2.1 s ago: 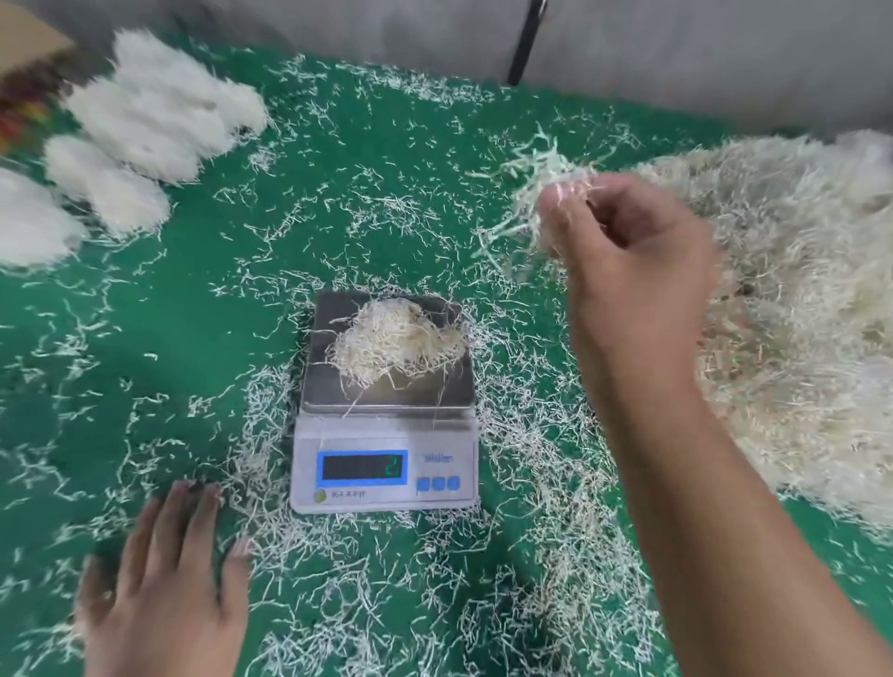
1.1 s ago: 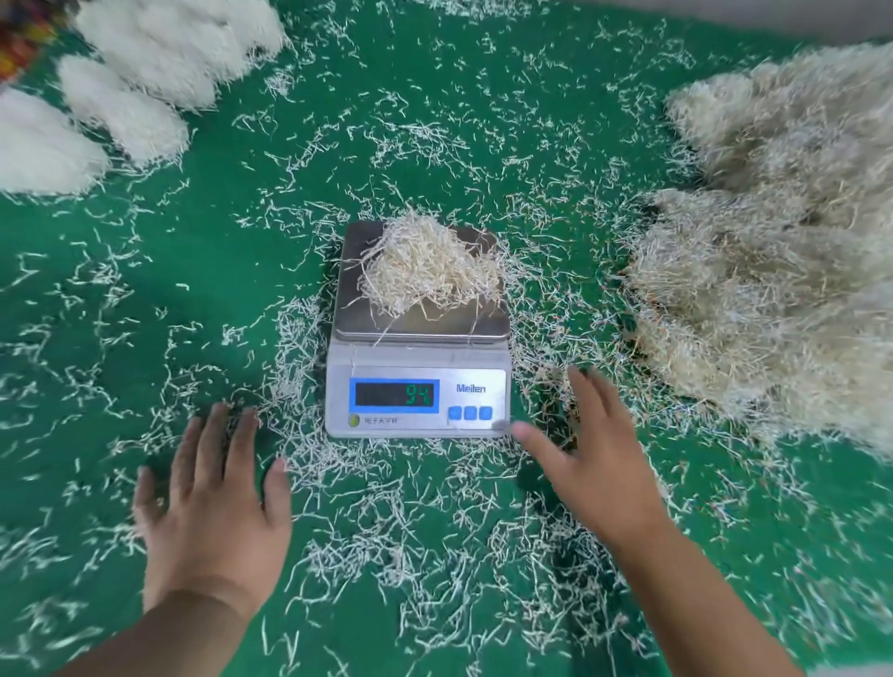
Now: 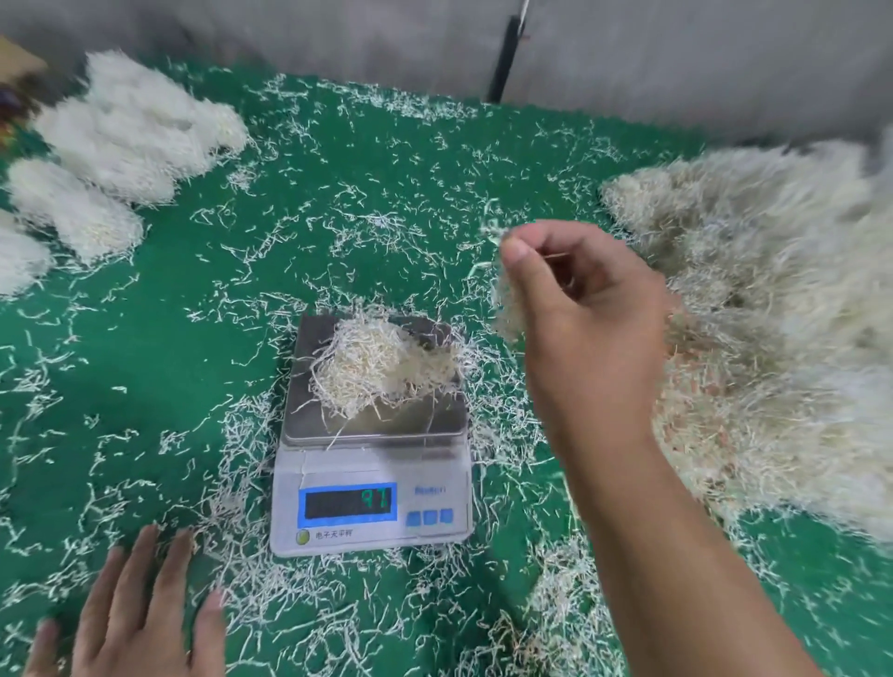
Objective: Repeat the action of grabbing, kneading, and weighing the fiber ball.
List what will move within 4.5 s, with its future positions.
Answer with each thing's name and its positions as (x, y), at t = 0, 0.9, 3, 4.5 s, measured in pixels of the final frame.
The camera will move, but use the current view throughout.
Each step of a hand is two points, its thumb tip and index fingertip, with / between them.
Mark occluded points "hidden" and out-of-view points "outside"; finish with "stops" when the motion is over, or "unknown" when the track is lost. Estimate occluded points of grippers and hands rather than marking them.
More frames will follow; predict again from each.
right hand: (515, 248)/(507, 248) (495, 456)/(515, 415) unknown

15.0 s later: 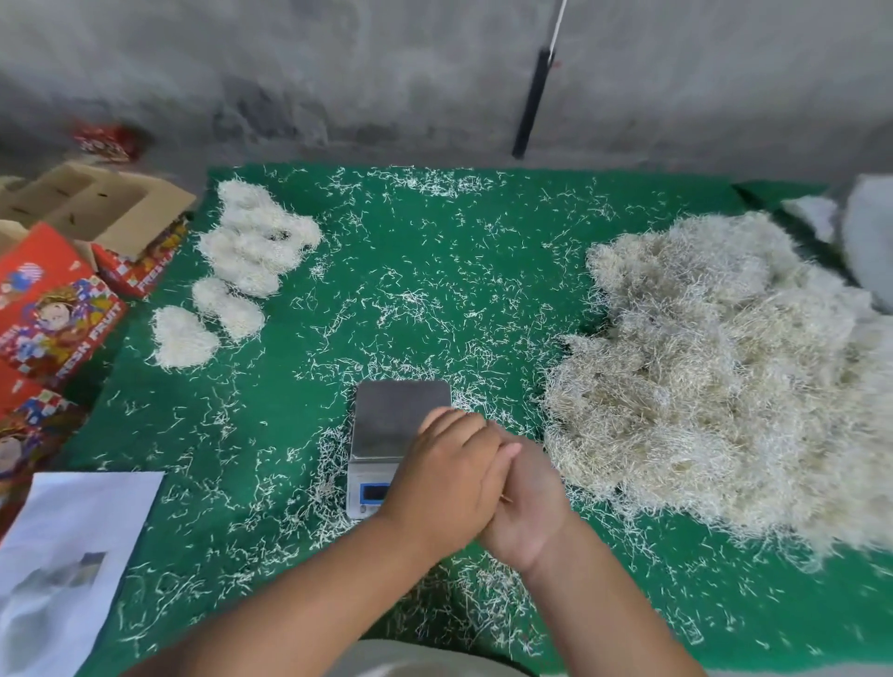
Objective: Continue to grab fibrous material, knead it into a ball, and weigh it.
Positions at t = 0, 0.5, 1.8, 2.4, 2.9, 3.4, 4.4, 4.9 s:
white fiber ball: hidden (507, 419) (496, 440) (449, 426) (409, 415) (409, 415) (403, 411) (382, 316)
left hand: (503, 431)/(495, 447) (505, 370)/(500, 411) (242, 660)/(252, 661) unknown
right hand: (485, 436)/(461, 434) (525, 388)/(471, 397) (492, 447)/(509, 444) unknown

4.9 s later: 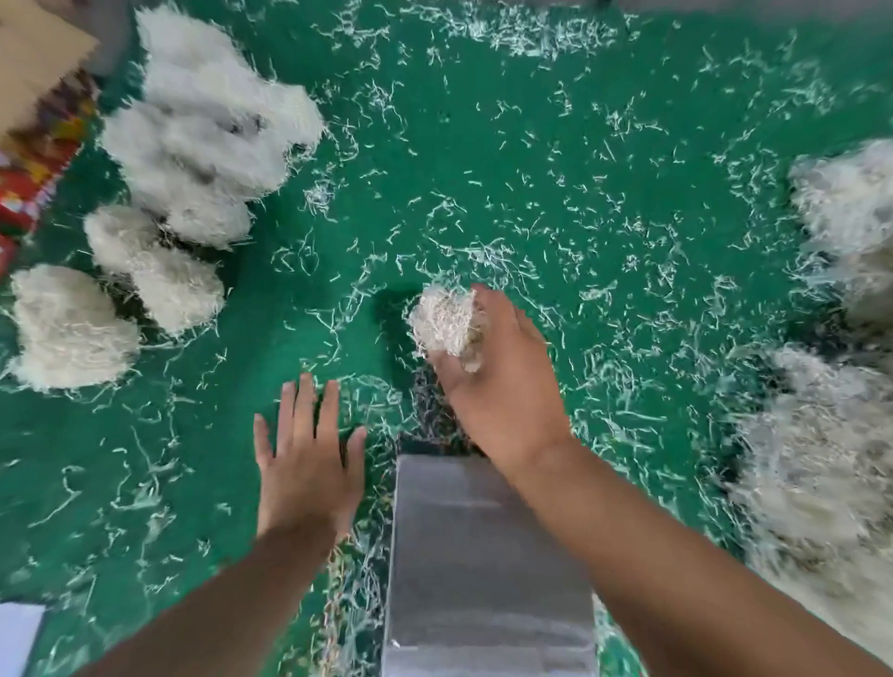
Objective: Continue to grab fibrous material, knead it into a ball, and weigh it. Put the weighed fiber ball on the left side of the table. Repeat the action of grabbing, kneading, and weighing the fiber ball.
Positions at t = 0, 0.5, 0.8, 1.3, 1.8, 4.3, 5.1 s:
white fiber ball: (448, 324) (364, 191) (329, 136) (286, 68) stops

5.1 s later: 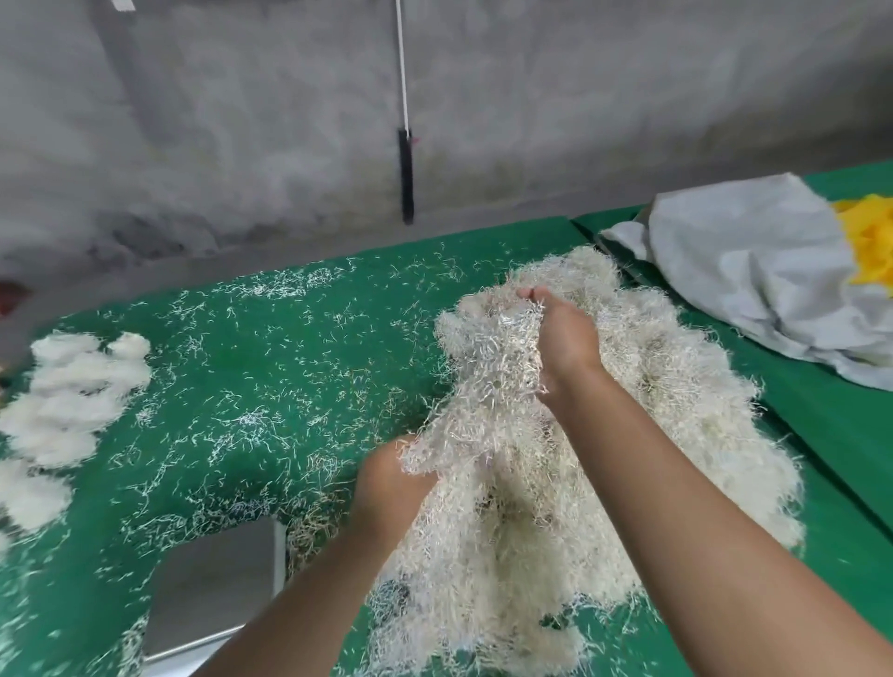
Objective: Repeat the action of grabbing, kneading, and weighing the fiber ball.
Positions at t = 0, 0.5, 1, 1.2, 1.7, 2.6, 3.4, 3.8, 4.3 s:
white fiber ball: (491, 370) (579, 331) (476, 423) (422, 476) (401, 520) (275, 605) (361, 578) (380, 634) (250, 608)
left hand: (433, 454)/(401, 448) (416, 485)/(375, 475) (410, 423)/(458, 441) (372, 412)/(390, 445) (335, 439)/(334, 427) (252, 555)/(307, 559) (338, 588)/(362, 530) (357, 562)/(375, 565) (251, 630)/(235, 597)
right hand: (539, 305)/(523, 288) (614, 249)/(609, 259) (532, 338)/(495, 337) (444, 408)/(439, 399) (424, 536)/(397, 531) (291, 533)/(260, 545) (365, 544)/(314, 565) (369, 594)/(356, 593) (275, 585)/(274, 590)

